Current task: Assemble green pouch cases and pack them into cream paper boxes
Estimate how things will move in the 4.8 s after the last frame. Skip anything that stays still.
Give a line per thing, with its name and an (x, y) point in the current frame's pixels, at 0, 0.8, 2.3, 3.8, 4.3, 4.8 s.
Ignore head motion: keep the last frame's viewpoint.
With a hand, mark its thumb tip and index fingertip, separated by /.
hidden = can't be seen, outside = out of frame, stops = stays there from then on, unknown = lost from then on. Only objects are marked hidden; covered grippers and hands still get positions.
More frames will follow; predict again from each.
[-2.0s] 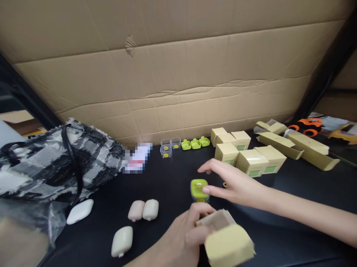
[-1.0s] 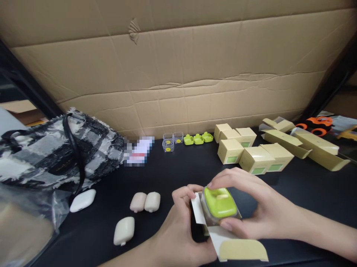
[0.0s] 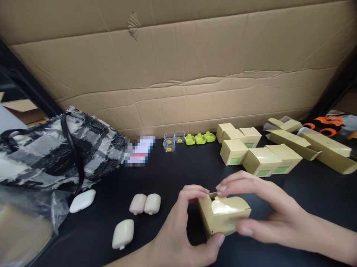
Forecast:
cream paper box: (222, 215) (220, 214) (253, 130) (252, 144) stops
green case lid: (200, 139) (200, 139) (200, 139) (200, 139) (199, 140) (197, 184)
yellow pull loop: hidden hidden (237, 180) (232, 180) (228, 182) (223, 185)
left hand: (216, 239)/(210, 200) (215, 236)/(208, 202) (201, 201)/(203, 197) (205, 212)/(209, 206) (208, 218)/(211, 211) (199, 207)/(189, 177)
right hand: (237, 228)/(223, 195) (216, 193)/(210, 195) (258, 132)/(245, 121) (232, 179)/(232, 182) (194, 146)/(192, 141) (205, 198)/(203, 199)

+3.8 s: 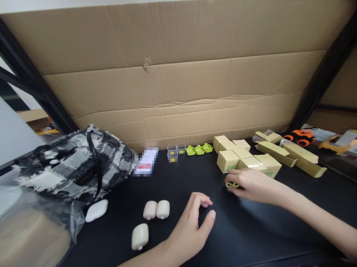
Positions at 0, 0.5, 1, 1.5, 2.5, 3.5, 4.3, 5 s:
green case lid: (200, 151) (200, 151) (201, 191) (209, 198) (212, 200) (215, 201) (225, 213) (214, 209)
yellow pull loop: (230, 185) (227, 186) (223, 188) (218, 190) hidden (217, 193) (213, 209) (213, 201)
left hand: (210, 212)/(213, 207) (213, 217)/(215, 211) (205, 209)/(195, 183) (209, 211)/(204, 193) (220, 210)/(208, 203) (217, 205)/(214, 207) (215, 218)/(210, 217) (222, 213)/(215, 201)
right hand: (230, 184)/(230, 187) (196, 157)/(194, 152) (210, 201)/(207, 203) (217, 194)/(212, 192) (215, 197)/(218, 206) (218, 198)/(220, 199) (228, 227)/(219, 202) (222, 214)/(202, 196)

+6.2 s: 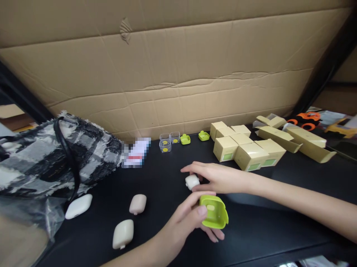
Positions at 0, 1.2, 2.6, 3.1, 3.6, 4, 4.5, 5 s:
green case lid: (214, 211) (194, 203) (201, 216) (191, 196) (197, 202) (198, 203) (197, 201) (193, 153)
white pouch: (192, 182) (202, 204) (209, 216) (193, 200) (201, 211) (201, 211) (198, 205) (184, 156)
left hand: (209, 205)/(218, 198) (192, 197)/(204, 203) (199, 208)/(209, 218) (207, 200)/(203, 198) (218, 218)/(206, 203) (222, 218)/(207, 205) (215, 211)/(206, 199) (197, 192)/(201, 196)
right hand: (196, 188)/(187, 178) (207, 212)/(189, 200) (206, 220)/(198, 214) (209, 202)/(205, 201) (214, 213)/(213, 215) (213, 216)/(214, 221) (215, 212)/(198, 196) (186, 168)/(182, 150)

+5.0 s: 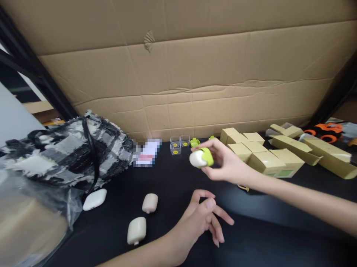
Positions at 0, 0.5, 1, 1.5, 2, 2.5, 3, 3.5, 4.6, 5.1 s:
cream paper box: (293, 150) (293, 150) (293, 150) (293, 150) (293, 150) (293, 150) (295, 147) (289, 147) (203, 168) (203, 177)
green case lid: (207, 156) (177, 150) (228, 208) (225, 198) (221, 206) (217, 201) (214, 195) (217, 199) (216, 206) hidden
white pouch: (198, 159) (174, 154) (220, 215) hidden hidden hidden hidden hidden hidden hidden
clear case base with yellow sticker: (176, 149) (176, 152) (208, 197) (217, 212) (217, 217) (215, 212) (215, 205) (217, 209) (216, 211) hidden
yellow pull loop: hidden hidden (233, 198) (230, 193) (221, 201) (216, 198) (211, 191) (214, 194) hidden hidden
left hand: (213, 195)/(214, 200) (219, 203)/(217, 210) (220, 226)/(205, 188) (224, 226)/(213, 199) (224, 225)/(213, 198) (217, 218)/(212, 196) (214, 209)/(215, 190) (215, 213)/(218, 193) (204, 177)/(203, 168) (198, 177)/(186, 156)
right hand: (199, 171)/(196, 152) (175, 154)/(174, 148) (233, 225)/(218, 198) (224, 214)/(213, 188) (223, 225)/(209, 194) (241, 163)/(237, 159) (287, 140)/(290, 139) (281, 133)/(284, 133) (230, 224)/(217, 201) (233, 214)/(218, 194)

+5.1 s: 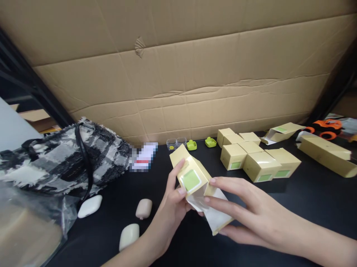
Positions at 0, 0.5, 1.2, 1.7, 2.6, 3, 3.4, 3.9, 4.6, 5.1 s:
cream paper box: (195, 182) (199, 184) (205, 186) (210, 196) (229, 236) (223, 225) (224, 231) (225, 230) (225, 218) (225, 214)
green case lid: hidden hidden hidden hidden (224, 162) (223, 200) (224, 213) (223, 213) hidden hidden
clear case base with yellow sticker: hidden hidden hidden hidden (214, 162) (212, 208) (223, 218) (222, 218) hidden hidden
yellow pull loop: hidden hidden hidden hidden (231, 161) (231, 195) (223, 209) (221, 208) hidden hidden
left hand: (188, 183)/(179, 160) (199, 206)/(187, 161) (218, 235)/(198, 172) (216, 234)/(208, 190) outside/(218, 217) (220, 241)/(212, 203) (217, 237)/(210, 211) (215, 237)/(210, 210) (217, 245)/(217, 200) (220, 239)/(216, 210)
right hand: (223, 220)/(207, 200) (228, 232)/(216, 210) (232, 208)/(221, 207) (233, 210)/(225, 205) (223, 177)/(222, 146) (226, 221)/(218, 183) (232, 229)/(220, 211) (229, 229)/(215, 210) (239, 217)/(223, 193) (235, 211)/(216, 201)

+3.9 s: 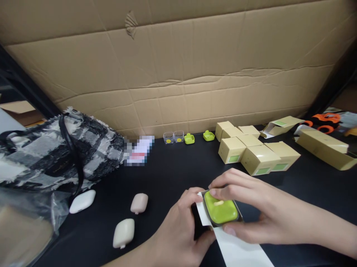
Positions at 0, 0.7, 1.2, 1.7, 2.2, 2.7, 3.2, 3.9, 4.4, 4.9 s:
cream paper box: (222, 224) (224, 211) (222, 208) (220, 210) (222, 209) (210, 129) (218, 140) (221, 140) stops
green case lid: (209, 136) (209, 136) (209, 136) (209, 136) (209, 136) (209, 136) (209, 136) (209, 136) (209, 136) (199, 137)
left hand: (212, 231)/(207, 205) (214, 239)/(216, 195) (217, 233)/(214, 205) (217, 233)/(206, 192) (214, 229)/(208, 199) (195, 192)/(188, 178) (197, 196)/(192, 181) (145, 212)/(147, 185) (214, 236)/(211, 220) (204, 203)/(198, 184)
right hand: (227, 224)/(212, 205) (238, 213)/(222, 188) (233, 206)/(215, 197) (219, 193)/(211, 194) (226, 234)/(220, 202) (218, 134)/(205, 119) (220, 136)/(212, 132) (236, 182)/(236, 185) unknown

